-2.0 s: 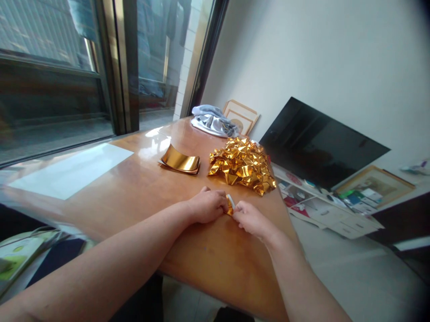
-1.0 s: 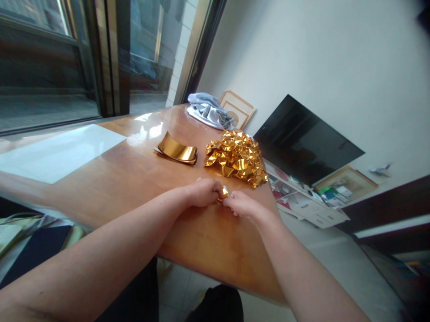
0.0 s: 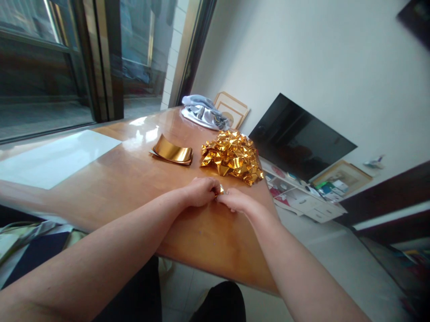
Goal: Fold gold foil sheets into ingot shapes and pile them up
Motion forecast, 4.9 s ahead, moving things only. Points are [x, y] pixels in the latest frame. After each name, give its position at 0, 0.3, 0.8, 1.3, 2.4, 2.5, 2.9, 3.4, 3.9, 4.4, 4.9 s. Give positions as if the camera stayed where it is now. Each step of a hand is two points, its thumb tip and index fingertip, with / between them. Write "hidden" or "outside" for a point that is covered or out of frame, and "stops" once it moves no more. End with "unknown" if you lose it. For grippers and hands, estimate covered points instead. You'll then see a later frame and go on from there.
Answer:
folded gold foil sheet: [220, 191] [220, 190] [220, 194] [221, 195] [222, 195] [221, 195] [219, 193] [231, 185] [233, 181] stops
left hand: [214, 196]/[219, 197] [212, 195]/[218, 197] [216, 196]/[217, 196] [214, 197]/[216, 195] [211, 195]/[214, 192] [210, 195]/[214, 190] [212, 196]/[215, 189] [225, 176]/[221, 180] [230, 177]/[221, 183] [236, 182]/[230, 186] [236, 181]/[230, 185]
right hand: [215, 200]/[217, 201] [216, 201]/[219, 201] [219, 204]/[225, 206] [226, 206]/[232, 209] [226, 199]/[229, 205] [224, 197]/[228, 205] [223, 199]/[224, 201] [236, 192]/[236, 195] [245, 183]/[242, 188] [240, 186]/[237, 188] [239, 186]/[233, 181]

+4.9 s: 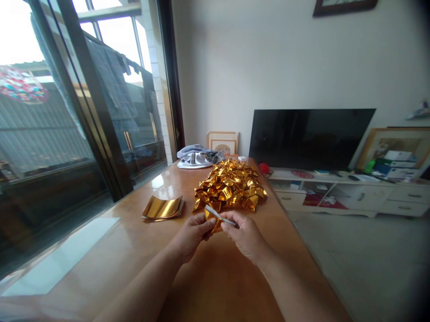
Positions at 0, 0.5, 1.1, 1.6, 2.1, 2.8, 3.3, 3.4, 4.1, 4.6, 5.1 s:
left hand: [217, 221]/[216, 226] [218, 223]/[218, 226] [217, 223]/[215, 227] [214, 218]/[213, 227] [213, 216]/[213, 226] [213, 215]/[212, 225] [213, 215]/[213, 225] [213, 215]/[214, 222] [208, 212]/[214, 217] [205, 212]/[213, 215] [217, 224]/[221, 223]
right hand: [223, 225]/[217, 221] [222, 226]/[215, 217] [223, 227]/[214, 219] [224, 229]/[214, 221] [230, 214]/[226, 229] [228, 219]/[225, 223] [227, 215]/[224, 224] [227, 216]/[223, 223] [230, 214]/[223, 216] [230, 214]/[224, 217] [228, 221]/[223, 225]

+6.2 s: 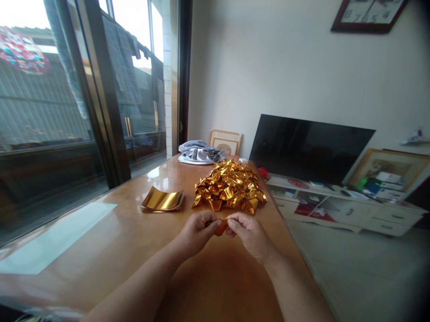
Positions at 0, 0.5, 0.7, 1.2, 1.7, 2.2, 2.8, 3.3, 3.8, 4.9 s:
folded gold foil sheet: [221, 226] [222, 227] [223, 227] [225, 225] [225, 223] [227, 215] [225, 218] [224, 215] [218, 216] [225, 230]
left hand: [222, 223]/[220, 231] [223, 224]/[221, 231] [223, 223]/[220, 231] [221, 221]/[220, 229] [218, 221]/[223, 223] [216, 213]/[222, 222] [217, 214]/[220, 220] [213, 209]/[214, 215] [217, 214]/[219, 219] [226, 225]/[225, 231]
right hand: [229, 221]/[226, 226] [231, 218]/[226, 227] [234, 217]/[228, 225] [233, 216]/[228, 223] [238, 214]/[233, 219] [240, 210]/[236, 215] [236, 212]/[232, 215] [237, 211]/[231, 213] [222, 227]/[216, 220] [230, 220]/[229, 224]

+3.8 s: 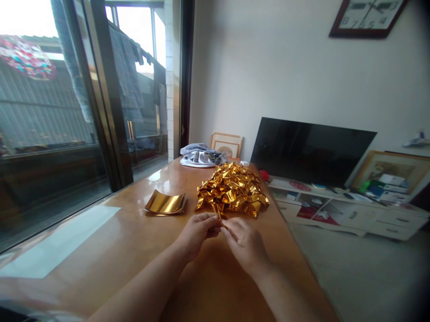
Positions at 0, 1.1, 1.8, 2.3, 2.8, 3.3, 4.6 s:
folded gold foil sheet: [221, 220] [229, 234] [228, 235] [228, 235] [228, 235] [228, 236] [231, 231]
left hand: [221, 218]/[223, 223] [230, 229]/[229, 235] [230, 230]/[228, 235] [231, 231]/[230, 236] [230, 230]/[227, 239] [228, 231]/[226, 238] [228, 223]/[230, 234]
right hand: [226, 231]/[219, 224] [234, 223]/[233, 228] [234, 222]/[232, 227] [235, 221]/[233, 228] [234, 224]/[233, 227] [234, 223]/[234, 229] [236, 220]/[233, 226]

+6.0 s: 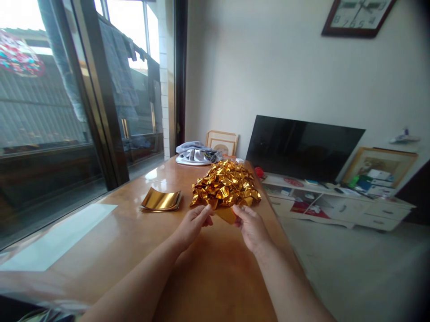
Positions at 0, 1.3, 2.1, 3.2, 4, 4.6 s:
folded gold foil sheet: [225, 215] [217, 226] [216, 230] [214, 235] [214, 236] [218, 229]
left hand: [211, 208]/[214, 219] [221, 220]/[216, 223] [219, 220]/[216, 227] [222, 225]/[219, 230] stops
right hand: [235, 206]/[233, 208] [222, 218]/[223, 222] [225, 219]/[224, 219] [222, 221]/[225, 228] [221, 221]/[223, 227] [225, 215]/[226, 222]

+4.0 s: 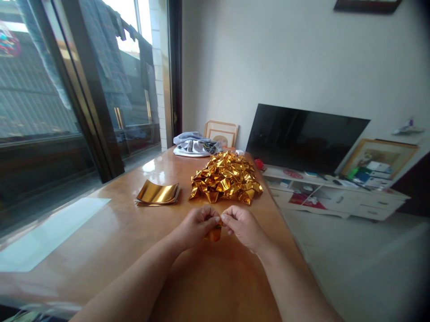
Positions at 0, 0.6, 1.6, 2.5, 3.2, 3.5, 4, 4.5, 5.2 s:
folded gold foil sheet: [215, 231] [219, 224] [224, 217] [223, 222] [224, 222] [224, 222] stops
left hand: [223, 218]/[219, 225] [221, 217]/[218, 225] [217, 216]/[214, 224] [216, 212]/[213, 221] [213, 208]/[215, 213] [215, 210]/[215, 214] stops
right hand: [222, 216]/[225, 221] [226, 209]/[227, 216] [238, 201]/[236, 202] [225, 214]/[225, 222] [225, 213]/[225, 219] [224, 214]/[224, 220] stops

